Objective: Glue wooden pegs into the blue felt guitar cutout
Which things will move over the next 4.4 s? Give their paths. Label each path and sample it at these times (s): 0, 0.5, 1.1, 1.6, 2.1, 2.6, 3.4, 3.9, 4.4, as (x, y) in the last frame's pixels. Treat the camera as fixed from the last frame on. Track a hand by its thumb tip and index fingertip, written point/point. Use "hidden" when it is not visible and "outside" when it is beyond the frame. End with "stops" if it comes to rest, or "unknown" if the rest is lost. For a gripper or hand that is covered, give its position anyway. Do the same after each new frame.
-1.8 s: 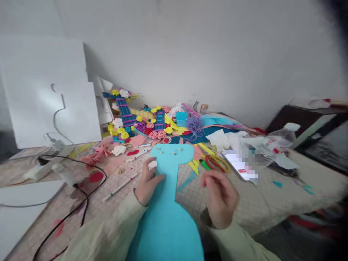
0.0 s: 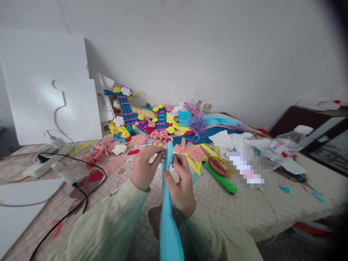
blue felt guitar cutout: (168, 217) (167, 217) (170, 220) (170, 221) (172, 220) (178, 212) (165, 180) (156, 177) (156, 177)
left hand: (163, 153)/(166, 153) (163, 156)/(168, 156) (167, 156)/(170, 156) (167, 156)/(170, 157) (168, 158)/(169, 153) (123, 142)/(126, 136) (155, 173)/(153, 166) (152, 189)/(173, 183) unknown
right hand: (167, 171)/(163, 160) (168, 174)/(163, 165) (169, 174)/(167, 161) (170, 174)/(166, 172) (170, 174)/(165, 164) (185, 161)/(184, 162) (190, 149)/(188, 150) (155, 247)/(145, 213) (154, 235)/(153, 210)

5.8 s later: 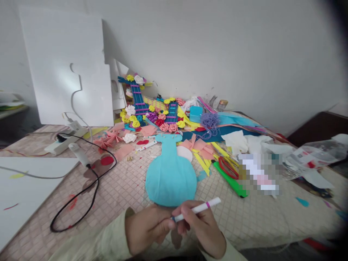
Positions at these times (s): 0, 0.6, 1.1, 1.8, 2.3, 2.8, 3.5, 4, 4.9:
blue felt guitar cutout: (171, 173) (170, 171) (171, 158) (167, 156) stops
white marker pen with pink band: (197, 210) (210, 185) (197, 151) (177, 158) (176, 159) (179, 163) (178, 163) (175, 162) (174, 161)
small white marker cap: (171, 219) (141, 170) (147, 158) (146, 161) stops
left hand: (179, 223)/(180, 242) (154, 178)/(149, 173) (158, 169)/(151, 163) (156, 171)/(148, 167) (156, 172)/(150, 167) (156, 174)/(153, 164) (158, 173)/(150, 168) stops
right hand: (180, 209)/(172, 219) (200, 175)/(193, 172) (190, 148)/(184, 148) (171, 168)/(173, 170) (170, 171)/(172, 175) (169, 170)/(172, 174) (170, 169)/(172, 172) stops

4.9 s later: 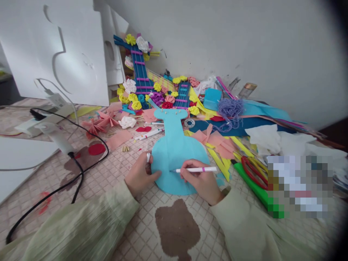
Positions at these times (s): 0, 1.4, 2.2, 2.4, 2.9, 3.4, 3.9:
white marker pen with pink band: (195, 170) (195, 170) (206, 170) stops
right hand: (181, 170)/(183, 174) (182, 170)/(184, 173) (193, 170)/(193, 171) (192, 170)/(192, 172) stops

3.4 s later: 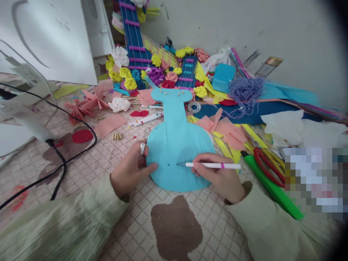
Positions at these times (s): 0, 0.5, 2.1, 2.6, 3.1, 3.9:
white marker pen with pink band: (211, 165) (212, 165) (208, 178) (207, 176) (207, 175) (240, 164)
right hand: (194, 164)/(194, 168) (195, 164)/(194, 168) (193, 176)/(191, 174) (192, 174)/(189, 173) (192, 174)/(189, 173) (223, 158)/(216, 156)

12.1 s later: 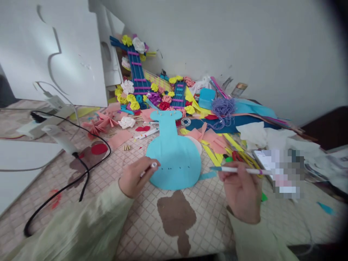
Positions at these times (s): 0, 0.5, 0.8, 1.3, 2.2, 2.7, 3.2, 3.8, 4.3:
white marker pen with pink band: (239, 170) (216, 204) (208, 207) (207, 228) (130, 120) (129, 130) stops
small white marker cap: (153, 165) (170, 199) (170, 201) (170, 211) hidden hidden hidden hidden hidden
red and yellow handled scissors: (240, 159) (240, 159) (240, 159) (240, 159) (244, 164) (273, 165) outside (246, 258) (272, 207)
left hand: (154, 168)/(158, 167) (170, 208)/(168, 204) (171, 210)/(170, 201) (173, 222)/(176, 212) (132, 123)/(130, 119) (154, 180)/(161, 167) outside/(239, 224) outside/(232, 221) (151, 159)/(142, 142)
right hand: (235, 166)/(228, 166) (204, 195)/(199, 197) (194, 200)/(192, 200) (187, 215)/(183, 211) (248, 164)/(245, 163) (267, 166)/(267, 157) unknown

